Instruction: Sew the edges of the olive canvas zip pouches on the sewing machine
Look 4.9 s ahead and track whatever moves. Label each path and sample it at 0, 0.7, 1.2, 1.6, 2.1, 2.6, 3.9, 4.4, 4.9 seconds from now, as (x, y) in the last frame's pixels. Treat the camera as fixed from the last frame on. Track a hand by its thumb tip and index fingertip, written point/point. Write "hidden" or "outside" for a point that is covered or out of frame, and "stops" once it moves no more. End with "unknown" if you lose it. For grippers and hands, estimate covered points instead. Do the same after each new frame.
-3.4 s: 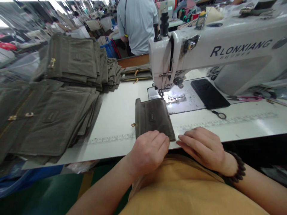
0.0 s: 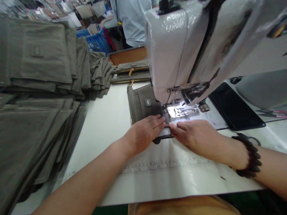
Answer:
olive canvas zip pouch: (148, 106) (143, 97) (142, 97) (139, 128) (143, 140) (143, 138) (138, 112) (139, 111) (139, 110)
left hand: (157, 129)/(164, 124) (155, 117)/(162, 112) (155, 116)/(162, 111) (158, 144)/(151, 128) (164, 155)/(169, 137) (170, 157)/(176, 147) (159, 122)/(163, 121) (160, 122)/(165, 118) (160, 126)/(163, 123)
right hand: (174, 131)/(173, 128) (172, 129)/(170, 125) (171, 129)/(169, 124) (178, 144)/(174, 130) (192, 148)/(179, 140) (195, 161)/(185, 155) (175, 123)/(173, 117) (174, 123)/(171, 116) (183, 128)/(188, 125)

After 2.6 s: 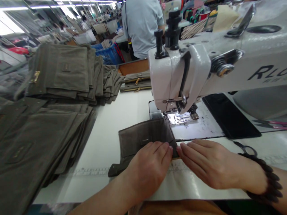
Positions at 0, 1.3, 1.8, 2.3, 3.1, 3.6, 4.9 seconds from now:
olive canvas zip pouch: (144, 140) (142, 118) (143, 117) (143, 117) (143, 116) (143, 114) (124, 115)
left hand: (167, 158)/(173, 150) (160, 128)/(163, 127) (161, 127)/(165, 124) (160, 131)/(163, 128) (161, 129)/(163, 128) (161, 127)/(164, 125) (145, 119)/(147, 123)
right hand: (188, 162)/(181, 158) (173, 128)/(173, 123) (172, 129)/(171, 122) (179, 133)/(186, 132) (174, 126)/(171, 127) (176, 124)/(169, 121) (176, 129)/(171, 129)

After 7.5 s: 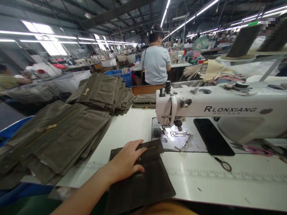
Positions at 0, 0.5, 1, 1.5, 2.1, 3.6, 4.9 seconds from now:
olive canvas zip pouch: (140, 176) (140, 181) (138, 178) (141, 174) (139, 184) (140, 179) (149, 144)
left hand: (143, 169)/(148, 150) (148, 159)/(147, 149) (147, 155)/(150, 150) (148, 162)/(154, 158) (163, 174)/(164, 160) (161, 148)/(157, 152) (162, 125)/(164, 124)

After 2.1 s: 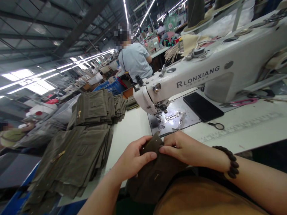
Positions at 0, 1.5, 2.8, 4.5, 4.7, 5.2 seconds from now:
olive canvas zip pouch: (153, 171) (152, 164) (151, 132) (149, 134) (149, 133) (150, 130)
left hand: (157, 153)/(158, 143) (155, 134)/(154, 139) (156, 115)/(158, 113) (156, 117)/(158, 116) (155, 116)/(157, 116) (153, 114)/(156, 112)
right hand: (160, 150)/(173, 157) (165, 146)/(166, 142) (165, 125)/(165, 128) (163, 129)/(161, 131) (163, 129)/(161, 129) (165, 126)/(160, 125)

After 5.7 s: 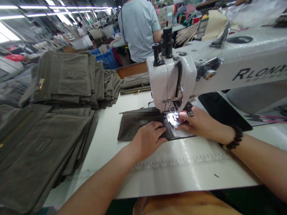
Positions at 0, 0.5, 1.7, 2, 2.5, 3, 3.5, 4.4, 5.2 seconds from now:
olive canvas zip pouch: (144, 124) (143, 125) (144, 126) (144, 125) (143, 116) (142, 110) (139, 109) (160, 152) (160, 158)
left hand: (166, 139)/(166, 130) (161, 126)/(166, 126) (169, 137)/(171, 136) (169, 139)/(171, 137) (165, 130)/(168, 127) (162, 119)/(163, 119) (157, 115)/(158, 113) (173, 187)/(178, 179) (182, 201)/(182, 190)
right hand: (178, 126)/(182, 123) (177, 138)/(173, 135) (180, 145)/(183, 143) (179, 144)/(176, 140) (175, 137)/(169, 129) (174, 136)/(170, 127) (174, 136)/(170, 126) (201, 197)/(192, 187) (203, 200)/(198, 198)

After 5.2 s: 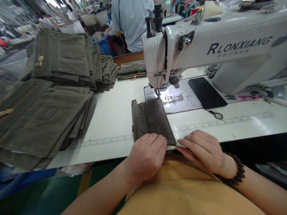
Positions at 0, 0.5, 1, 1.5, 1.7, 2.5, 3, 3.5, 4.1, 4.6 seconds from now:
olive canvas zip pouch: (151, 122) (150, 118) (148, 108) (146, 97) (144, 92) (141, 87) (139, 114) (140, 111) (139, 105) (137, 95)
left hand: (166, 146)/(166, 142) (162, 147)/(168, 140) (158, 127)/(162, 125) (154, 111)/(157, 110) (153, 106)/(156, 105) (150, 100)/(153, 99) (166, 123)/(160, 117) (160, 117)/(161, 113) (158, 112)/(162, 110) (154, 100)/(155, 101)
right hand: (181, 148)/(177, 143) (181, 144)/(176, 146) (169, 126)/(169, 130) (165, 114)/(163, 114) (161, 110)/(160, 107) (161, 109)/(160, 105) (164, 106)/(161, 104) (170, 116)/(168, 117) (168, 109)/(166, 114) (167, 98)/(165, 99)

